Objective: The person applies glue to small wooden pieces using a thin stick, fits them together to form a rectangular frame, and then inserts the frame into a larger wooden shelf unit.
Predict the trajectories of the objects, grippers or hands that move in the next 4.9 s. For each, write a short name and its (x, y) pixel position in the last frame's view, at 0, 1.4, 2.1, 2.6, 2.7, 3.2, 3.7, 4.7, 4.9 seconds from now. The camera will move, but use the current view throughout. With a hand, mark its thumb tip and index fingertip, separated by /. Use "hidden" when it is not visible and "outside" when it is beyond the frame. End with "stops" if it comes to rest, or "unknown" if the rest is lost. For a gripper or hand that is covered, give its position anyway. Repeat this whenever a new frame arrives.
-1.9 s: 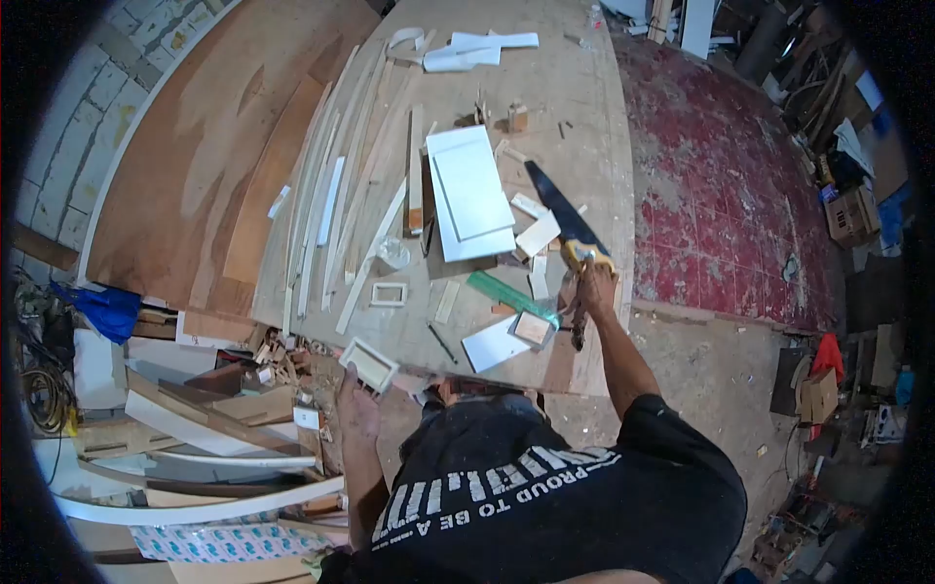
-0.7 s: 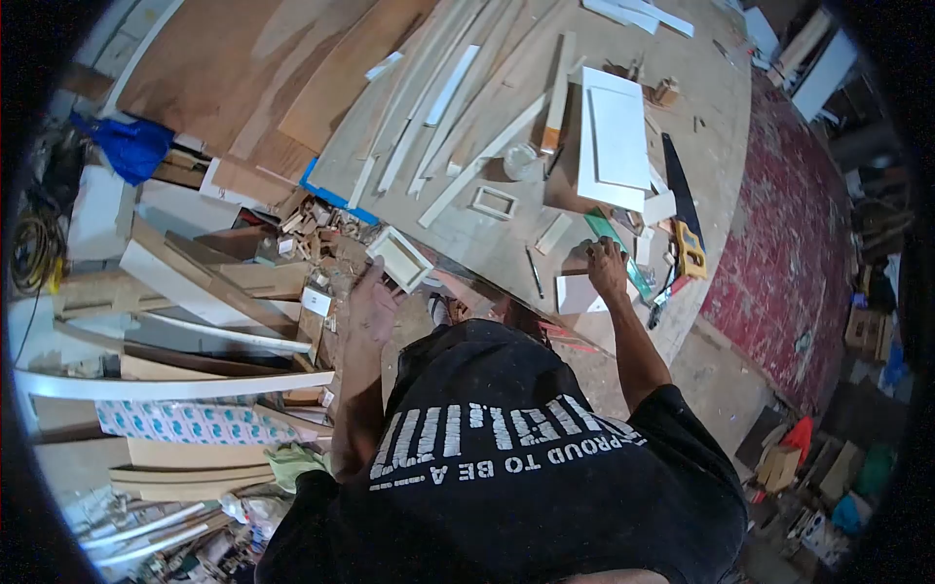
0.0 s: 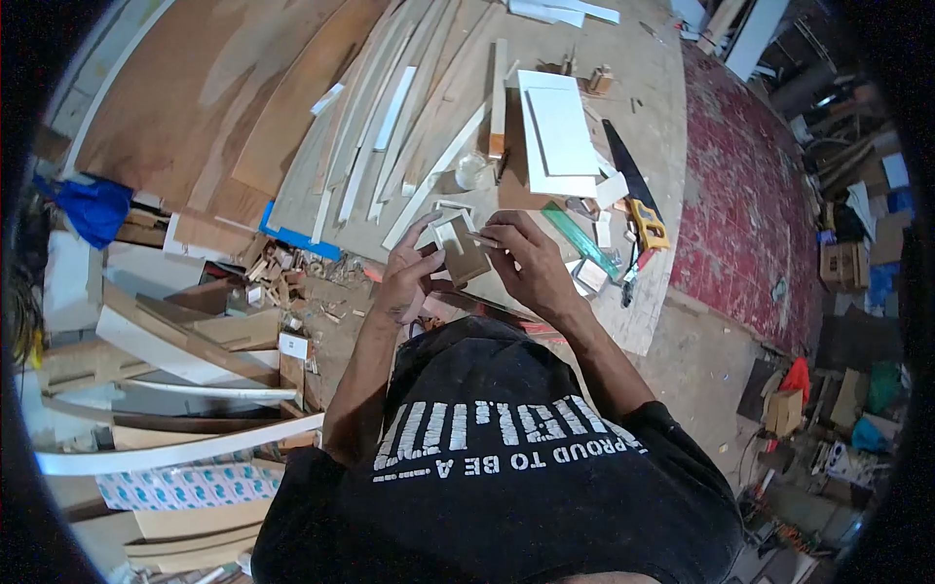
small rectangular wooden drawer frame: (459, 245) (484, 258) (481, 242) (484, 244) (484, 246) (481, 241) (474, 228) (439, 204) (433, 207)
thin brown wooden stick: (479, 241) (491, 242) (493, 261) (498, 229) (498, 232) (495, 237) (492, 247) (573, 218) (537, 252)
left hand: (444, 254)/(441, 215) (460, 269)/(470, 216) (463, 260)/(470, 206) (470, 257)/(471, 212) (473, 256)/(475, 206) (471, 251)/(473, 202) (462, 241)/(459, 189) (432, 233)/(401, 174) (418, 230)/(398, 176)
right hand: (489, 250)/(486, 230) (498, 262)/(486, 249) (505, 276)/(490, 259) (515, 249)/(497, 231) (515, 249)/(498, 227) (513, 254)/(501, 234) (508, 270)/(502, 255) (571, 229)/(570, 219) (533, 258)/(539, 255)

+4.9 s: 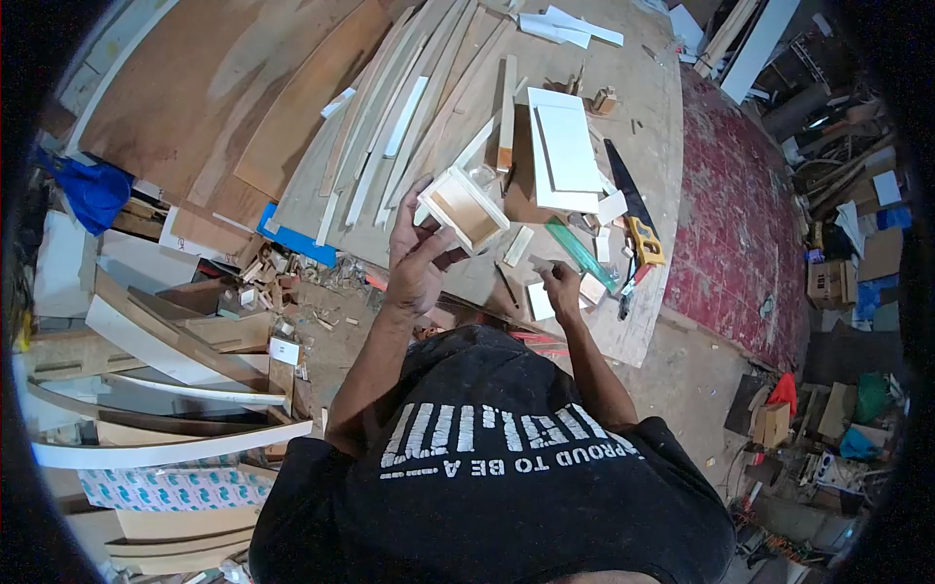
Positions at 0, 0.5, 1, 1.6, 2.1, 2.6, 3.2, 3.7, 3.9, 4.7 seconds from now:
small rectangular wooden drawer frame: (465, 210) (465, 223) (474, 235) (495, 244) (495, 261) (492, 262) (484, 246) (498, 234) (501, 233) (503, 244)
left hand: (451, 231)/(430, 178) (451, 239)/(449, 207) (460, 253)/(457, 215) (485, 264)/(486, 237) (498, 262)/(496, 241) (489, 261)/(491, 242) (469, 235)/(476, 233) (478, 255)/(465, 200) (491, 291)/(469, 187) (489, 270)/(493, 216)
right hand: (539, 269)/(544, 267) (522, 231)/(521, 211) (495, 233)/(491, 205) (511, 254)/(516, 209) (503, 244)/(497, 219) (499, 242)/(490, 221) (520, 219)/(517, 184) (513, 231)/(506, 202) (520, 222)/(510, 202) (523, 214)/(511, 216)

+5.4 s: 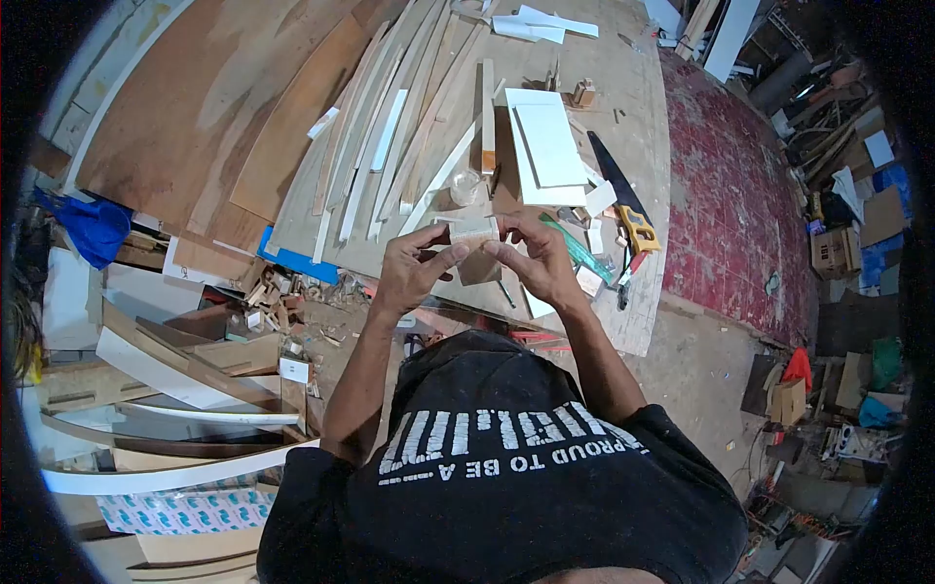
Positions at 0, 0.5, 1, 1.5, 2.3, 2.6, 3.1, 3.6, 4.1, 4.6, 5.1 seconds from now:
left hand: (465, 247)/(463, 228) (464, 251)/(463, 229) (489, 264)/(467, 220) (468, 273)/(467, 212) (449, 245)/(460, 239) (451, 245)/(460, 238) (454, 249)/(458, 243) (467, 264)/(456, 222) (464, 264)/(453, 220) (467, 276)/(454, 213) (464, 284)/(451, 215)
right hand: (489, 250)/(487, 228) (487, 258)/(489, 235) (489, 269)/(493, 231) (521, 244)/(504, 233) (521, 250)/(519, 224) (520, 251)/(515, 226) (527, 246)/(519, 232) (521, 236)/(508, 235) (502, 270)/(505, 220) (508, 274)/(512, 211) (509, 283)/(513, 215)

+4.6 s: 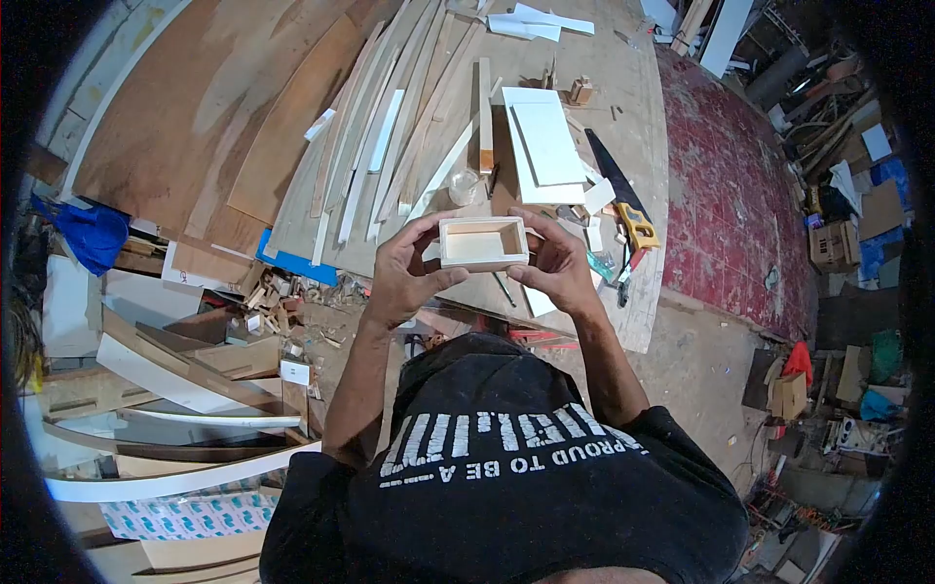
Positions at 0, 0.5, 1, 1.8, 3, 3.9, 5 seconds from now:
small rectangular wooden drawer frame: (484, 242) (484, 250) (491, 230) (502, 236) (511, 242) (459, 205) (343, 250)
stacked white panels: (545, 145) (545, 145) (545, 145) (545, 145) (545, 145) (544, 135) (426, 98)
left hand: (468, 277)/(454, 214) (465, 285)/(451, 216) (473, 251)/(459, 207) (478, 236)/(483, 217) (508, 244)/(496, 220) (442, 194)/(447, 194) (313, 259)/(329, 248)
right hand: (509, 274)/(512, 211) (510, 283)/(513, 215) (520, 235)/(513, 221) (513, 261)/(525, 243) (553, 250)/(549, 239) (572, 162)/(573, 169) (444, 96)/(449, 106)

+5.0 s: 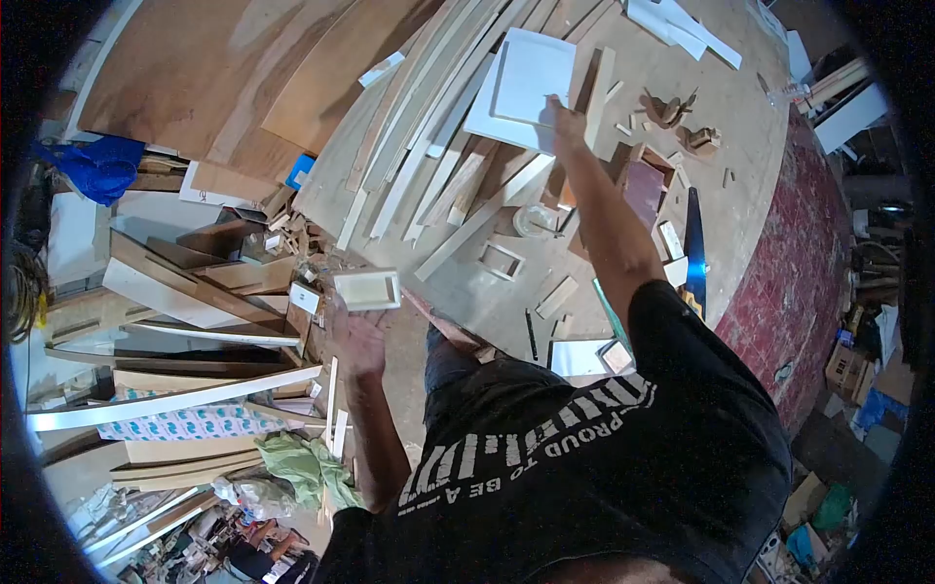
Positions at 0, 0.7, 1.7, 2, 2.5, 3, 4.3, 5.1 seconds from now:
small rectangular wooden drawer frame: (368, 291) (426, 277) (609, 286) (633, 261) (650, 267) (661, 285) (608, 261) (619, 252)
stacked white panels: (526, 91) (506, 94) stops
maroon rectangular board: (640, 196) (638, 201) (561, 125) stops
wooden shelf unit with compartments: (647, 182) (647, 182) (647, 182) (647, 182) (641, 208) (632, 201) (640, 231) (652, 209)
left hand: (331, 301)/(354, 279) (391, 283)/(416, 263) (594, 269)/(589, 266) (606, 237)/(598, 244) (637, 209)/(614, 202) (614, 207)/(605, 201) (620, 252)/(624, 214) (663, 213)/(642, 189)
right hand: (549, 94)/(550, 105) (609, 234)/(647, 218) (615, 313)/(634, 287) (650, 277)/(647, 266) (659, 287)/(670, 266) (664, 316)/(682, 285) (612, 283)/(625, 267) (632, 265)/(634, 262)

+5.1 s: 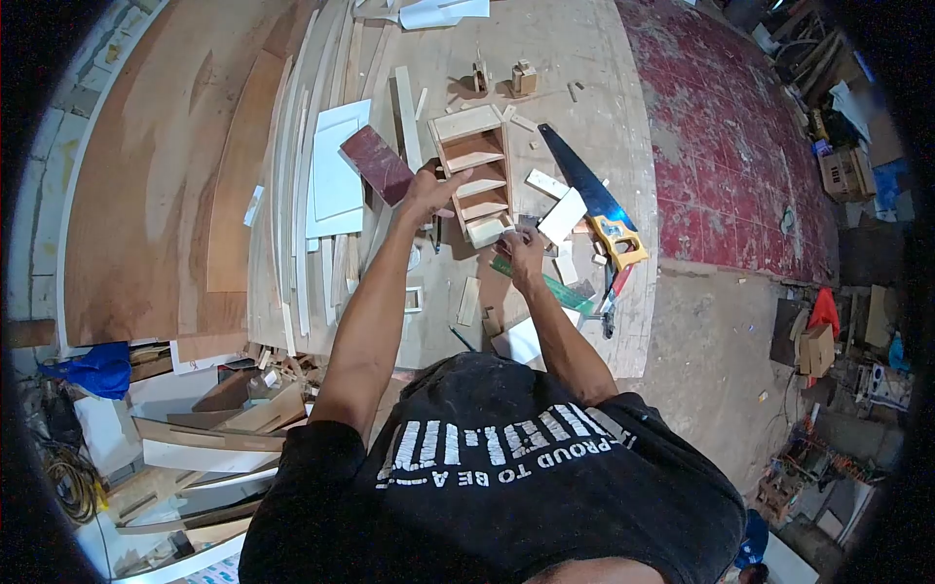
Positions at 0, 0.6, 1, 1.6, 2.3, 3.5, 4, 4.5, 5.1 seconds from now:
wooden shelf unit with compartments: (476, 175) (471, 168) (470, 167) (470, 167) (472, 164) (476, 190) stops
left hand: (472, 173)/(455, 167) (467, 165)/(452, 165) (467, 165)/(452, 166) (467, 170)/(451, 169) (464, 162)/(448, 172) (458, 180)/(448, 186) (452, 177)/(446, 191) (362, 311)/(354, 294) (400, 314)/(399, 288)
right hand: (505, 233)/(510, 228) (498, 220)/(507, 224) (497, 231)/(504, 220) (514, 227)/(517, 210) (506, 227)/(507, 218) (509, 241)/(513, 240) (511, 243)/(515, 236) (522, 282)/(529, 270) (518, 325)/(524, 313)

